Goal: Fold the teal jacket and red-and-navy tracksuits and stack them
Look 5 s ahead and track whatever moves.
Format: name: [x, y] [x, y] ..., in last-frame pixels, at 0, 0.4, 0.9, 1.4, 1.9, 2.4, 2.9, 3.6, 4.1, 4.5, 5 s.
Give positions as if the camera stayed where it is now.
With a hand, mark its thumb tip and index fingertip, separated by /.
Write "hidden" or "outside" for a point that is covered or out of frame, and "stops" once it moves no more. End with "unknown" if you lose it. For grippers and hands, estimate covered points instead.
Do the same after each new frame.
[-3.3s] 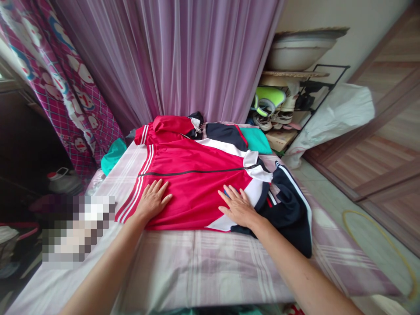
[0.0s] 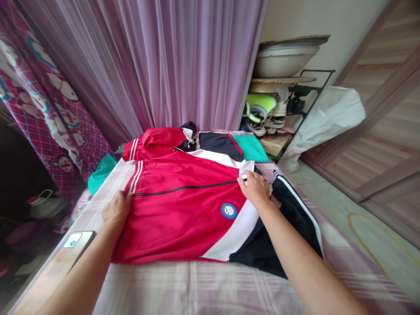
right hand: [239, 180]/[242, 174] [249, 175]/[251, 175] [224, 188]/[225, 177] [212, 179]/[211, 171] [209, 164]/[207, 161] unknown

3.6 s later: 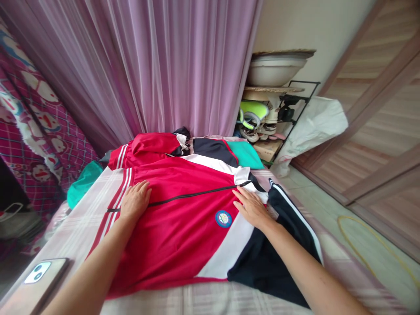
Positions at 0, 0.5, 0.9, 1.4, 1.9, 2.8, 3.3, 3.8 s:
left hand: [151, 189]/[151, 182] [153, 233]/[153, 216] [147, 244]/[150, 238] [113, 287]/[119, 263] [108, 250]/[109, 248] [84, 302]/[100, 297] [142, 263]/[149, 245] [149, 239]/[145, 219]
right hand: [237, 203]/[233, 192] [256, 218]/[251, 206] [240, 246]/[232, 240] [221, 248]/[217, 249] [220, 242]/[216, 244] [233, 284]/[218, 289] [209, 253]/[209, 253] [208, 246]/[207, 223]

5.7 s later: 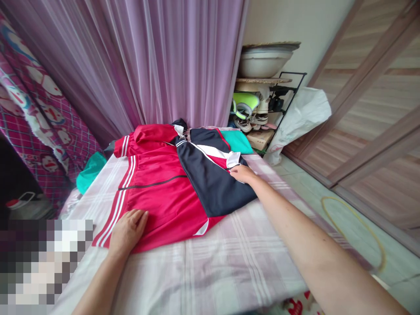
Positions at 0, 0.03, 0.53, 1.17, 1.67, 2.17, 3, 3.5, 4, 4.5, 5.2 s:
left hand: [149, 213]/[147, 217] [149, 212]/[147, 217] [148, 212]/[147, 217] [149, 212]/[148, 217] [142, 240]/[146, 223] [135, 194]/[134, 192] [134, 198]/[131, 201] [130, 199]/[127, 201] [133, 198]/[129, 200] [127, 205]/[123, 209] [160, 214]/[156, 197]

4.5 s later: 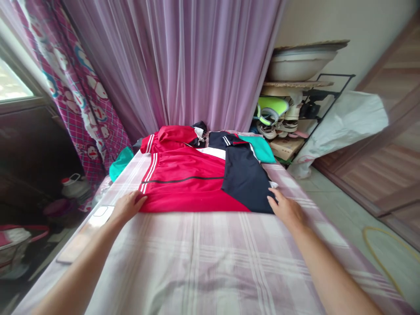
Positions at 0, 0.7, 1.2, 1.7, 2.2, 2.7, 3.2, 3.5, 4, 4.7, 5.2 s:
red, white and navy track jacket: [198, 181] [198, 181] [197, 181] [199, 188] [199, 189] [198, 191] [196, 186] [199, 187] [201, 187] [196, 189] [197, 190]
left hand: [146, 197]/[142, 199] [173, 210]/[171, 194] [145, 209]/[156, 203] [155, 215]/[157, 213] [161, 204]/[158, 204] [158, 205]/[157, 205] [159, 203]/[155, 204] [159, 202]/[156, 202] [182, 210]/[185, 199] [182, 216]/[188, 200] [184, 215]/[188, 201]
right hand: [270, 197]/[269, 190] [239, 206]/[236, 194] [269, 206]/[257, 204] [270, 204]/[261, 201] [239, 156]/[238, 149] [236, 131]/[236, 126] [276, 186]/[276, 188] [275, 197]/[274, 192] [244, 206]/[241, 196] [244, 153]/[243, 151] [225, 145]/[224, 146]

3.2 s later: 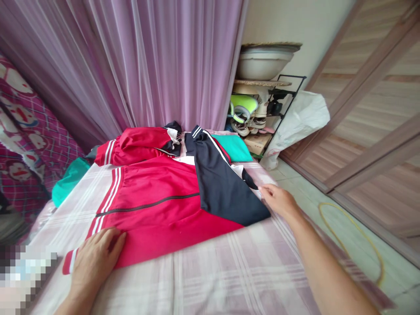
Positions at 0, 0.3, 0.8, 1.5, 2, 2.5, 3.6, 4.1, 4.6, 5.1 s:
red, white and navy track jacket: [174, 200] [177, 201] [179, 201] [175, 202] [176, 204] [174, 202] [182, 197] [180, 201] [175, 199] [175, 199]
left hand: [124, 235]/[121, 235] [125, 233]/[122, 232] [158, 236]/[161, 220] [159, 243]/[165, 222] [161, 243]/[165, 222] [163, 211]/[153, 191] [114, 215]/[105, 202] [106, 257]/[105, 247] [131, 234]/[130, 219] [134, 232]/[134, 216]
right hand: [257, 188]/[256, 189] [257, 200]/[256, 194] [228, 215]/[224, 202] [222, 155]/[222, 153] [203, 148]/[201, 149] [207, 219]/[193, 215] [254, 208]/[248, 210] [257, 210]/[249, 212] [218, 203]/[210, 197] [187, 210]/[189, 195]

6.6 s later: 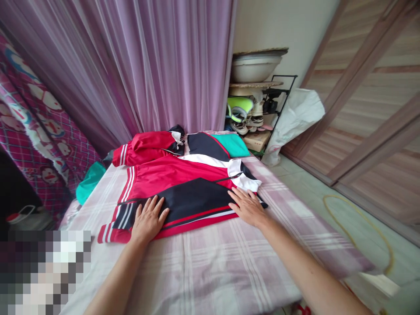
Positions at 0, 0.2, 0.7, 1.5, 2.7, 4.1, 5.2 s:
red, white and navy track jacket: [180, 188] [180, 188] [180, 188] [181, 191] [181, 191] [187, 195] [185, 196]
left hand: [166, 210]/[163, 198] [166, 209]/[164, 199] [160, 219]/[163, 214] [156, 233]/[156, 222] [143, 220]/[145, 219] [123, 242]/[139, 231] [147, 219]/[146, 206]
right hand: [230, 203]/[226, 192] [239, 207]/[234, 196] [247, 210]/[243, 201] [254, 204]/[246, 200] [254, 204]/[247, 200] [265, 205]/[256, 202] [188, 201]/[190, 189]

